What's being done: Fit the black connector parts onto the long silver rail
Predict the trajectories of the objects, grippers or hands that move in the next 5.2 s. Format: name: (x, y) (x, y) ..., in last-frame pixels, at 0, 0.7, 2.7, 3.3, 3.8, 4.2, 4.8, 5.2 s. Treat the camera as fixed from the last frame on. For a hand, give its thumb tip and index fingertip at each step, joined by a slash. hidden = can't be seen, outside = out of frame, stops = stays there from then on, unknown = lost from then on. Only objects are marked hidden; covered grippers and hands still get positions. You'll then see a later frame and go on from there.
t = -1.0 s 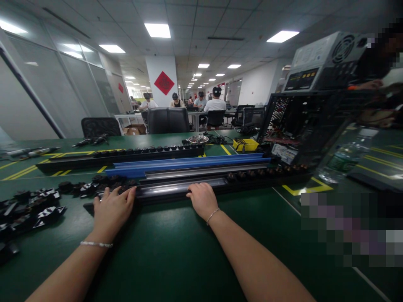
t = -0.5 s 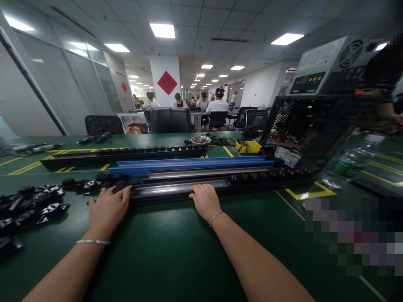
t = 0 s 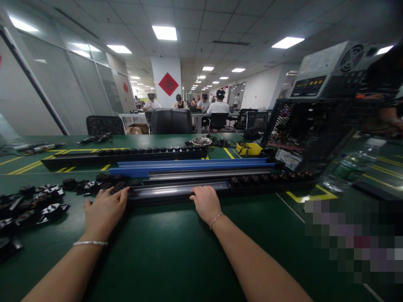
black connector part: (118, 190) (118, 189) hidden hidden (69, 210) stops
black connector part: (235, 181) (235, 181) (235, 181) (235, 181) (235, 181) (231, 180) (226, 179) (227, 179)
right hand: (190, 196)/(191, 196) (190, 196)/(191, 195) (193, 196)/(192, 195) (193, 197)/(192, 196) (195, 191)/(194, 193) (222, 184)/(224, 175) (226, 183)/(222, 176) (224, 183)/(225, 174)

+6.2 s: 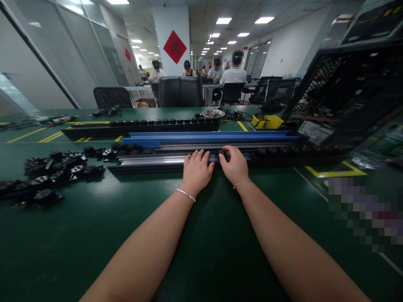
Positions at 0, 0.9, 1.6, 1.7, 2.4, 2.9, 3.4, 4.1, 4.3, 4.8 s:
black connector part: (225, 154) (209, 154) (208, 156) (208, 155) (206, 156) (203, 156) (192, 156) (185, 156) (183, 156) (176, 156)
left hand: (213, 163)/(209, 152) (213, 170)/(220, 152) (212, 170)/(215, 156) (213, 169)/(215, 156) (217, 167)/(215, 156) (213, 163)/(214, 155) (202, 161)/(201, 156) (193, 161)/(194, 155) (190, 161)/(191, 155) (184, 161)/(185, 155)
right hand: (223, 155)/(221, 149) (224, 159)/(216, 155) (220, 166)/(216, 160) stops

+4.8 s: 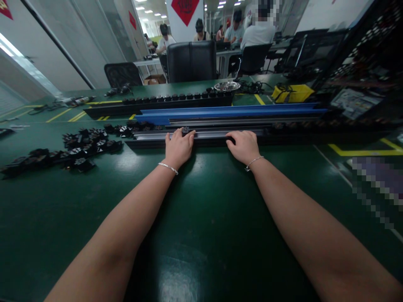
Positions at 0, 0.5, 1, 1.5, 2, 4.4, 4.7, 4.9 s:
black connector part: (185, 131) (178, 130) (169, 131) (162, 131) (152, 132) (114, 138) (113, 142) (115, 142)
left hand: (193, 136)/(194, 131) (184, 136)/(187, 131) (176, 136)/(179, 131) (168, 136)/(172, 132) (157, 137)/(161, 133) (120, 137)/(124, 139) (123, 139)/(120, 142) (124, 137)/(119, 137)

